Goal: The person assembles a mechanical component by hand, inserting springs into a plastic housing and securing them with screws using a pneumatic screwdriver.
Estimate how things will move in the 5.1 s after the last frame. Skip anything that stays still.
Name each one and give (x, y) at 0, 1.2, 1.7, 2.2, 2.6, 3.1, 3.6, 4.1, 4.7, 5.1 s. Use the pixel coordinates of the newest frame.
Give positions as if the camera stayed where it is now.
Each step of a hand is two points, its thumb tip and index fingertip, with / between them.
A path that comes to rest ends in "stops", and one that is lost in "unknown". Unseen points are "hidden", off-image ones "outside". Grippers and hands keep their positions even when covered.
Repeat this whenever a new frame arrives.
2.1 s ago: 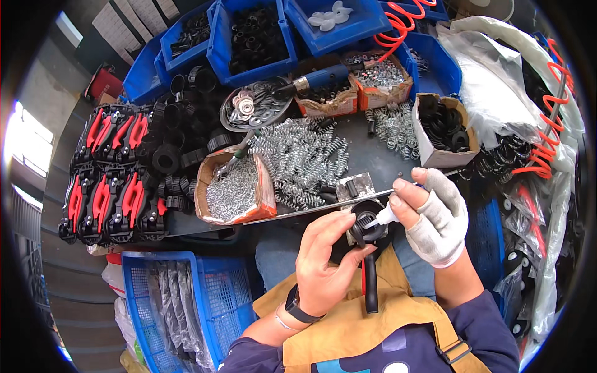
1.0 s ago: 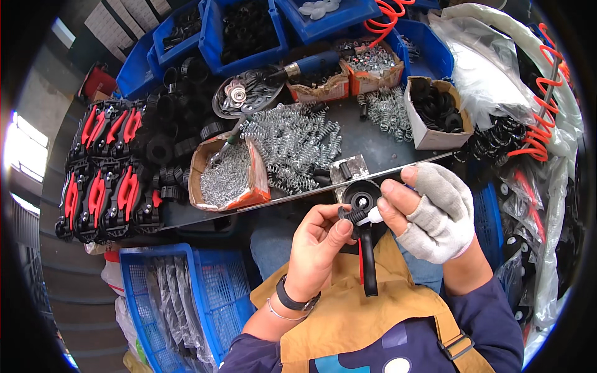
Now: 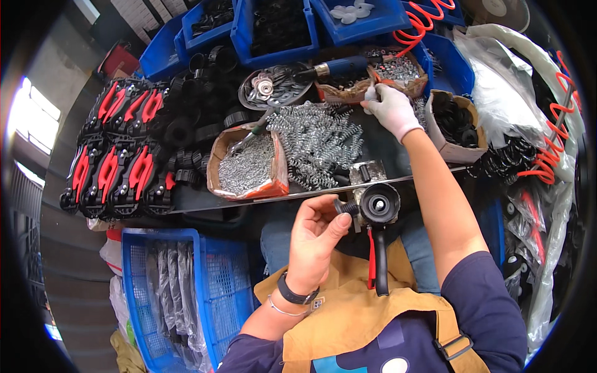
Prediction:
black caulking gun body with red trigger and rod: (379, 207) (382, 218) (379, 220) (380, 209) (379, 209) (376, 205) (381, 212) (387, 209) (388, 206) (382, 203)
pneumatic ratchet wrench with blue grip: (336, 67) (445, 179) (444, 219) (430, 205) (428, 211) (436, 202) (457, 199) (430, 211) (434, 194) (332, 113)
left hand: (349, 216)/(339, 195) (384, 210)/(388, 192) (392, 229)/(382, 190) (400, 222)/(378, 184) (405, 217)/(364, 187) (401, 215)/(359, 191) (399, 228)/(374, 185) (405, 210)/(372, 186) (402, 219)/(375, 181) (403, 211)/(385, 166)
right hand: (362, 103)/(370, 97) (442, 207)/(434, 167) (438, 245)/(433, 206) (429, 228)/(425, 193) (426, 231)/(425, 201) (433, 221)/(428, 196) (441, 230)/(441, 193) (407, 234)/(426, 207) (432, 218)/(424, 184) (341, 127)/(319, 108)

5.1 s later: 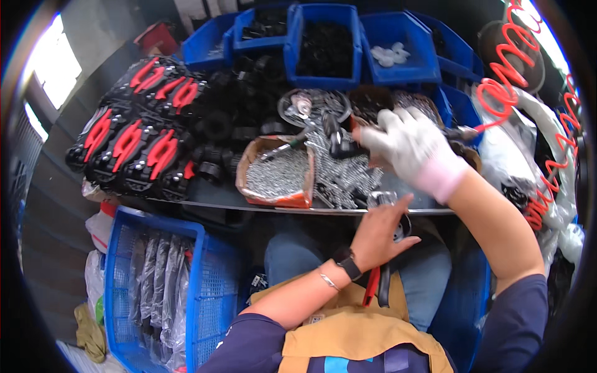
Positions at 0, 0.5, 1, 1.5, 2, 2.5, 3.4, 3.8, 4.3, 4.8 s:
pneumatic ratchet wrench with blue grip: (373, 145) (371, 105) stops
round metal washer: hidden hidden hidden hidden hidden hidden hidden (305, 98) (305, 83) (381, 231)
left hand: (413, 240)/(406, 198) (407, 236)/(402, 204) (409, 238)/(410, 212) (404, 49)/(394, 40) (406, 67)/(395, 63) (380, 39)/(372, 29) (288, 96)/(283, 97) (304, 93)/(299, 98) (302, 80)/(295, 85) (370, 225)/(368, 230)
right hand: (382, 157)/(370, 137) (406, 156)/(403, 145) (360, 251)/(357, 245) (426, 128)/(428, 124) (420, 135)/(422, 130) (427, 130)/(430, 122) (411, 227)/(409, 219) (412, 231)/(412, 223) (404, 233)/(415, 221) (457, 220)/(421, 218)

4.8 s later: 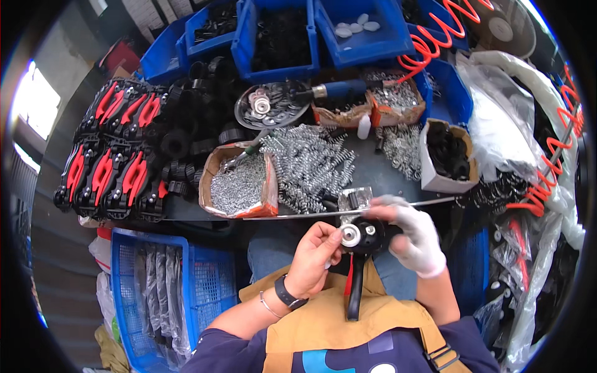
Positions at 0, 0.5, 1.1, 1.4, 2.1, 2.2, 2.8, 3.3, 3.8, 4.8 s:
black caulking gun body with red trigger and rod: (366, 240) (366, 240) (366, 240) (373, 240) (363, 241) (360, 241) (369, 244) (367, 256) (285, 132) (287, 211)
white plastic piston disc: hidden hidden (327, 224) (381, 227) (368, 224) (364, 223) (362, 222) (368, 247) (221, 93) (88, 133)
round metal washer: (349, 235) (349, 225) (368, 231) hidden hidden hidden hidden hidden hidden hidden
left hand: (337, 230)/(336, 234) (337, 224)/(341, 229) (347, 227)/(333, 206) (391, 243)/(382, 210) (375, 233)/(369, 206) (376, 234)/(365, 202) (367, 231)/(350, 193) (379, 266)/(376, 224) (260, 221)/(257, 179) (328, 254)/(323, 252)
right hand: (428, 231)/(390, 222) (391, 220)/(384, 216) (401, 99)/(398, 93) (400, 94)/(397, 90) (380, 245)/(370, 228) (379, 246)/(373, 229) (379, 239)/(371, 235) (400, 230)/(402, 207) (411, 277)/(413, 274) (571, 157)/(564, 157)

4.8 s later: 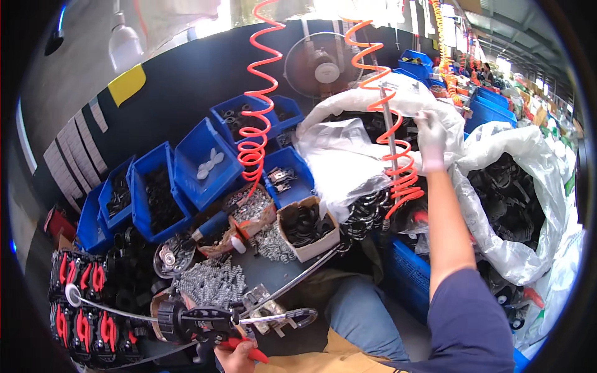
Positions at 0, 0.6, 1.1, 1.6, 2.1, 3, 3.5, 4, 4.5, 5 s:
black caulking gun body with red trigger and rod: (210, 325) (247, 312) (328, 289) (318, 317) (309, 333) (285, 324) (262, 319) (255, 316) stops
white plastic piston disc: (73, 295) (98, 275) (193, 194) (119, 237) (197, 188) (113, 236) (183, 215) (193, 218) stops
black plastic housing cover: hidden hidden (375, 304) (345, 320) hidden hidden hidden hidden hidden hidden
black plastic housing cover: hidden hidden hidden hidden hidden (299, 327) (271, 326) (259, 322) stops
left hand: (246, 340)/(244, 340) (285, 326)/(282, 330) (340, 329)/(339, 326) (343, 337)/(342, 325) (314, 349)/(313, 325) (295, 342)/(304, 308) (263, 318)/(273, 313) (202, 308)/(200, 312) (156, 300)/(160, 301) (238, 338)/(237, 330)
right hand: (419, 121)/(416, 128) (408, 129)/(406, 123) (391, 284)/(367, 262) (350, 329)/(354, 310) (502, 217)/(504, 206) (300, 315)/(295, 308) (354, 269)/(358, 255) (382, 236)/(400, 223) (407, 264)/(414, 242) outside/(304, 309)

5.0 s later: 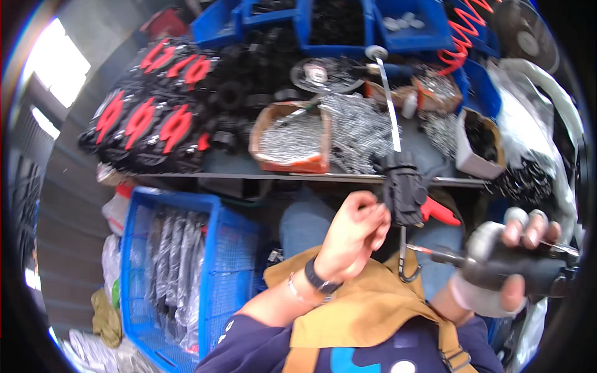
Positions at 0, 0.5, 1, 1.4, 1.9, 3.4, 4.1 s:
black pneumatic screwdriver: (518, 269) (484, 260) (500, 174) (473, 159) (496, 176) (487, 160) (509, 210)
left hand: (384, 202)/(378, 191) (380, 229)/(376, 221) (328, 204)/(333, 212) (414, 214)/(404, 215) (400, 202)/(404, 183) (407, 209)/(384, 218) (376, 204)/(381, 198)
right hand: (514, 295)/(553, 216) (447, 283)/(515, 210) (474, 176)/(503, 113) (446, 165)/(472, 109) (482, 201)/(513, 123) (457, 161)/(479, 104) (508, 245)/(535, 154)

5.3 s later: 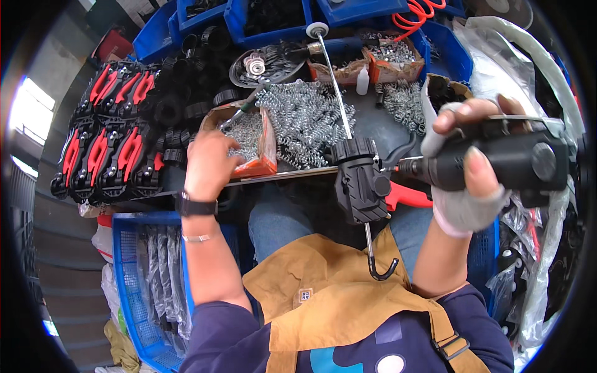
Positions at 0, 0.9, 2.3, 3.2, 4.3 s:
black caulking gun body with red trigger and rod: (360, 180) (360, 180) (364, 177) (361, 184) (462, 257)
white plastic piston disc: (317, 30) (317, 30) (320, 32) (326, 0) hidden
black plastic housing cover: (364, 190) (364, 190) (370, 188) (367, 203) hidden
black pneumatic screwdriver: (494, 163) (490, 188) (458, 235) (504, 185) hidden
left hand: (242, 149)/(237, 142) (226, 127)/(224, 125) (359, 184)/(341, 205) (359, 190)/(332, 148) (446, 268)/(491, 231)
right hand: (475, 171)/(500, 92) (475, 197)/(507, 122) (426, 252)/(479, 152) (491, 185)/(510, 190) outside/(397, 366)

